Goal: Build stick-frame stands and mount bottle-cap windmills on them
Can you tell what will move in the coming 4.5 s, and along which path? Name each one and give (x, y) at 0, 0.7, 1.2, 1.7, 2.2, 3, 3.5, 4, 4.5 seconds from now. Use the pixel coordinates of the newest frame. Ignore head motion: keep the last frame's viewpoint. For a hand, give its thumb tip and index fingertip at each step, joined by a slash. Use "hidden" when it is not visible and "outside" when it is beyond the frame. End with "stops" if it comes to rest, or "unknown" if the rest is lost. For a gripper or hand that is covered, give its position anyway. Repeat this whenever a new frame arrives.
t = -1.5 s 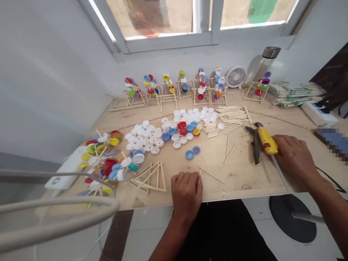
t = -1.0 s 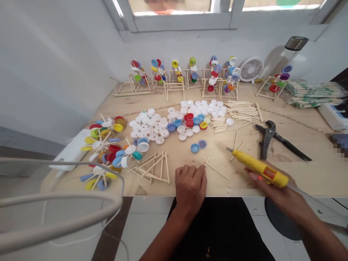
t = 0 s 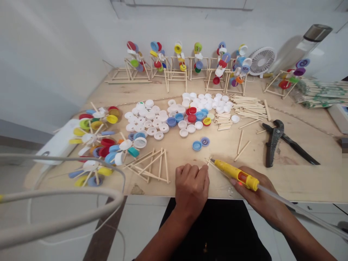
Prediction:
yellow hot glue gun: (237, 174) (235, 174) (236, 175) (255, 177) (340, 177) (285, 149) (290, 152) stops
right hand: (232, 179)/(238, 186) (232, 180)/(237, 185) (232, 180)/(238, 185) (242, 185)/(240, 183) (307, 176)/(302, 166) (293, 158)/(295, 146) (218, 170)/(221, 170) (225, 168)/(225, 173) (223, 169)/(223, 173)

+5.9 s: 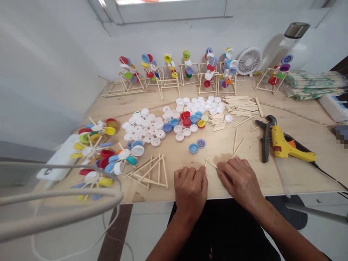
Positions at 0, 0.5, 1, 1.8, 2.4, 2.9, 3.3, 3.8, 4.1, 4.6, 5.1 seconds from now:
thin wooden stick: (206, 165) (206, 165) (206, 165) (206, 165) (205, 170) (202, 176) stops
thin wooden stick: (214, 165) (214, 165) (214, 165) (214, 167) (220, 174) (223, 175) (222, 177) (222, 178) (222, 181) stops
left hand: (202, 173)/(205, 169) (202, 173)/(206, 170) (203, 173)/(205, 170) (203, 173)/(205, 170) (198, 177)/(201, 170) (192, 190)/(198, 186) (193, 190)/(199, 192) (194, 190)/(200, 191) (193, 194)/(200, 191) (192, 193)/(199, 192) (191, 193)/(198, 194)
right hand: (221, 170)/(218, 170) (220, 169)/(216, 167) (220, 169)/(216, 167) (221, 169)/(216, 167) (227, 175)/(223, 171) (237, 180)/(233, 179) (236, 182)/(233, 183) (236, 183)/(232, 183) (240, 165)/(236, 164) (226, 135)/(223, 135) (222, 131)/(221, 132)

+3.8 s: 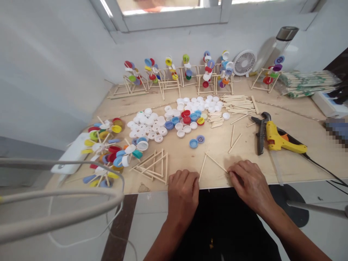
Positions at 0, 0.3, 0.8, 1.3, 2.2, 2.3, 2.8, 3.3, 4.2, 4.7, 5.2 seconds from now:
thin wooden stick: hidden hidden hidden hidden hidden hidden hidden hidden (215, 135) (207, 175) (206, 176)
thin wooden stick: (239, 119) (239, 119) hidden hidden (237, 121) (237, 121) hidden hidden (214, 140) (217, 140) (217, 140)
right hand: (232, 173)/(229, 174) (235, 156)/(232, 155) (223, 130)/(220, 131) (220, 127)/(219, 128) (241, 118)/(240, 120) (240, 117)/(239, 120) (244, 110)/(242, 112) (240, 107)/(242, 110) (219, 137)/(221, 140) (213, 171)/(216, 178) (212, 171)/(216, 178)

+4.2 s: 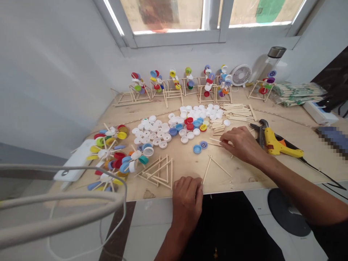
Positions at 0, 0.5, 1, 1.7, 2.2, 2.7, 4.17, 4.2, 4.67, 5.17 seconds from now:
thin wooden stick: (207, 170) (207, 170) (207, 170) (207, 170) (207, 170) (207, 170) (208, 163) stops
thin wooden stick: (217, 141) (212, 178) (211, 179) (219, 174) (218, 175) (218, 176) (224, 175) stops
left hand: (198, 186)/(203, 185) (198, 186)/(203, 180) (200, 184)/(204, 186) (202, 184)/(204, 186) (201, 184)/(205, 186) (201, 184)/(205, 186) (214, 179)/(218, 180) stops
right hand: (222, 142)/(223, 145) (218, 175)/(221, 181) (216, 175)/(220, 182) (238, 174)/(235, 172) (234, 173)/(231, 173) (234, 173)/(232, 174) (234, 173)/(231, 174) (234, 173)/(231, 175) (285, 150)/(280, 144) (280, 148)/(276, 140)

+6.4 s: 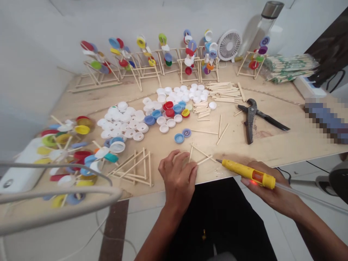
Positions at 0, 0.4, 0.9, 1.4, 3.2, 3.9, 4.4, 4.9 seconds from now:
yellow hot glue gun: (249, 173) (245, 172) (244, 172) (244, 172) (271, 174) (214, 186) stops
thin wooden stick: (204, 160) (204, 160) (203, 160) (204, 160) (199, 157) (196, 156) stops
left hand: (194, 164)/(197, 168) (194, 165)/(196, 168) (193, 165)/(197, 167) (193, 165)/(197, 168) (189, 162)/(192, 164) (189, 159)/(191, 160) stops
right hand: (244, 179)/(240, 173) (240, 179)/(237, 173) (240, 178)/(234, 166) (240, 179)/(232, 163) (252, 186)/(249, 181) (210, 195)/(222, 195) stops

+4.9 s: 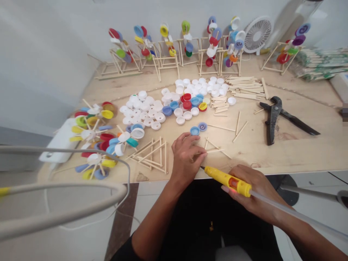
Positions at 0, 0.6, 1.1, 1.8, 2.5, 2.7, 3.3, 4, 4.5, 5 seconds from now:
yellow hot glue gun: (228, 181) (228, 180) (228, 181) (260, 182) (296, 129) (294, 125) stops
thin wooden stick: (206, 146) (205, 145) (205, 146) (203, 153) stops
thin wooden stick: (212, 151) (211, 150) (211, 151) (206, 147) (210, 165) (211, 167) (212, 168) (213, 169) (210, 163) (209, 163)
left hand: (204, 153)/(206, 154) (203, 153)/(206, 154) (204, 153)/(206, 154) (200, 152)/(201, 151) (200, 171)/(203, 170) (200, 173)/(203, 173) (200, 172)/(204, 174) (202, 176)/(205, 170) (194, 173)/(198, 168) (195, 171)/(200, 168)
right hand: (223, 188)/(237, 191) (223, 187)/(236, 190) (223, 187)/(235, 189) (245, 188)/(248, 187) (297, 134)/(298, 129) (296, 130)/(297, 127) (298, 133)/(300, 121) (230, 166)/(225, 170) (228, 158)/(224, 165) (226, 157)/(223, 164)

